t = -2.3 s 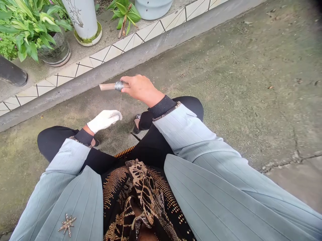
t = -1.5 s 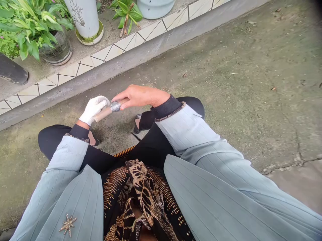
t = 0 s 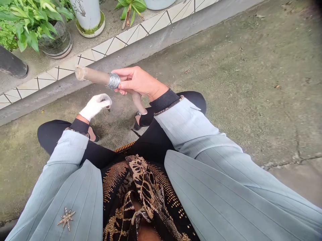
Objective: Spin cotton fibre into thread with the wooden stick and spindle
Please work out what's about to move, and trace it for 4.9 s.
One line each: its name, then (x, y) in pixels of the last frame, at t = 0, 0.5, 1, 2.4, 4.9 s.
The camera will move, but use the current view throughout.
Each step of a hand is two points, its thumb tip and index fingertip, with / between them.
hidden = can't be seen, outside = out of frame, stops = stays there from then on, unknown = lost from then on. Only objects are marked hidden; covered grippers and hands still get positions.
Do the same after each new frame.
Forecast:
wooden stick wound with grey thread: (114, 81) (117, 66) (120, 72) (120, 92) (117, 93)
thin reddish-brown spindle: (109, 109) (114, 117) (110, 114) hidden (108, 112)
left hand: (111, 103)/(110, 104) (110, 93)/(113, 96) (111, 105)/(113, 107) (115, 110)/(113, 114) (107, 88)/(110, 99)
right hand: (112, 88)/(106, 78) (116, 73)/(112, 65) (119, 70)/(117, 76) (125, 94)/(123, 92) (120, 98)/(109, 91)

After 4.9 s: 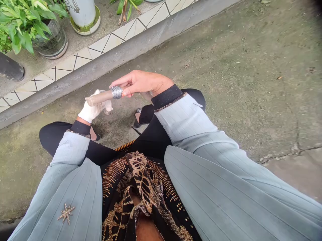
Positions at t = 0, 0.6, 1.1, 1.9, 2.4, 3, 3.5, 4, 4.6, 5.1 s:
wooden stick wound with grey thread: (116, 92) (111, 82) (109, 87) (110, 67) (98, 59) (102, 63) (113, 107) (108, 82) (114, 83) (111, 82)
thin reddish-brown spindle: (107, 112) (110, 113) (113, 114) (114, 123) (113, 102) (101, 117) (94, 121) (109, 108) (106, 110) (107, 111)
left hand: (105, 88)/(109, 99) (109, 100)/(112, 101) (107, 97)/(106, 97) (105, 108)/(114, 101) (103, 77)/(103, 82) (105, 92)/(108, 95) (105, 98)/(106, 102) (115, 98)/(113, 104) (106, 97)/(107, 101) (108, 91)/(106, 97)
right hand: (119, 97)/(108, 90) (109, 82)/(103, 78) (107, 87)/(104, 88) (108, 72)/(104, 62) (96, 63)/(92, 56) (99, 66)/(98, 66) (119, 107)/(115, 107) (113, 86)/(116, 87) (119, 86)/(119, 82) (114, 87)/(111, 86)

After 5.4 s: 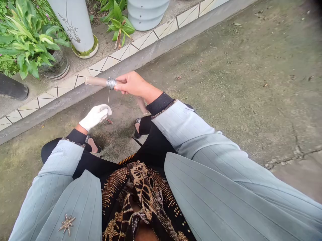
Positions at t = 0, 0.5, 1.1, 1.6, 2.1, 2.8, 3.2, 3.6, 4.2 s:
wooden stick wound with grey thread: (111, 83) (114, 110) (111, 89) (114, 104) (113, 96) (116, 103) (113, 106) (113, 86) (112, 108)
thin reddish-brown spindle: (109, 121) (107, 122) (108, 126) (106, 124) (105, 121) (106, 124) (105, 123) (106, 125) (100, 124)
left hand: (112, 110)/(110, 115) (109, 114)/(107, 118) (111, 108)/(111, 114) (115, 116)/(112, 121) (109, 110)/(107, 115) (113, 117)/(110, 121) (108, 108)/(106, 113) (115, 116)/(113, 120) (107, 108)/(105, 112)
right hand: (112, 90)/(114, 91) (121, 111)/(120, 110) (109, 95)/(113, 96) (119, 106)/(119, 105) (113, 103)/(111, 104) (122, 106)/(122, 104) (117, 108)/(113, 109) (116, 91)/(117, 90) (114, 111)/(110, 111)

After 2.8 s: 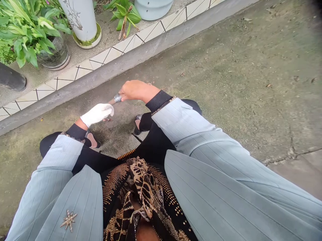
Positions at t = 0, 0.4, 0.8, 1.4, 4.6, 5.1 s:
wooden stick wound with grey thread: (118, 98) (115, 100) (115, 79) (113, 103) (77, 93) (94, 91)
left hand: (114, 112)/(111, 116) (109, 103)/(107, 108) (117, 111)/(113, 115) (108, 102)/(106, 107) (84, 84)/(89, 98) (92, 89)/(95, 99)
right hand: (123, 101)/(123, 99) (119, 103)/(114, 104) (118, 85)/(119, 85) (115, 106)/(111, 105) (77, 94)/(70, 87) (96, 93)/(90, 86)

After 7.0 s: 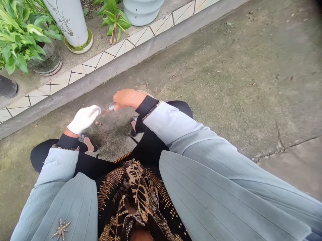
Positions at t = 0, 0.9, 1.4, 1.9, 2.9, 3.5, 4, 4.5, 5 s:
wooden stick wound with grey thread: (112, 106) (106, 92) (108, 120) (104, 94) (105, 104) (95, 92) (105, 59) (94, 90) (98, 77)
thin reddish-brown spindle: (98, 123) (105, 126) (105, 126) (105, 125) (104, 119) (100, 112) (108, 109) (104, 107) (97, 126)
left hand: (99, 112)/(99, 114) (109, 115)/(107, 119) (103, 112)/(102, 115) (110, 113)/(109, 116) (102, 107)/(100, 107) (104, 102)/(102, 101) (90, 93)/(94, 99) (105, 109)/(105, 101) (93, 98)/(100, 100)
right hand: (115, 110)/(119, 105) (109, 97)/(114, 92) (113, 120)/(117, 120) (108, 98)/(113, 100) (109, 107)/(116, 107) (93, 96)/(102, 99) (103, 61)/(109, 69) (92, 92)/(98, 96) (93, 75)/(104, 83)

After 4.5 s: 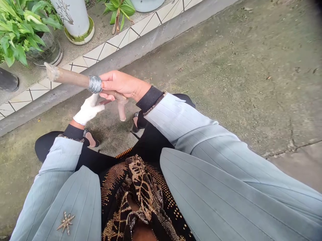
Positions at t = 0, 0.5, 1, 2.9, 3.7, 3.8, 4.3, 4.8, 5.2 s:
wooden stick wound with grey thread: (95, 84) (99, 69) (102, 73) (103, 95) (115, 103) (116, 114) (102, 64) (115, 104) (100, 91)
thin reddish-brown spindle: (106, 102) (98, 121) hidden (103, 115) (100, 124) (100, 121) (101, 120) (102, 118) (104, 112)
left hand: (107, 104)/(107, 95) (94, 92)/(102, 94) (107, 103)/(108, 107) (103, 96)/(100, 102) (107, 107)/(105, 111) (106, 107)/(104, 110) (104, 98)/(104, 104) (109, 109)/(106, 114) (101, 98)/(101, 106)
right hand: (93, 85)/(99, 90) (94, 66)/(105, 76) (99, 76)/(106, 81) (107, 99)/(114, 100) (117, 105)/(118, 99) (119, 113)/(122, 109) (100, 71)/(110, 77) (118, 107)/(119, 101) (104, 95)/(110, 97)

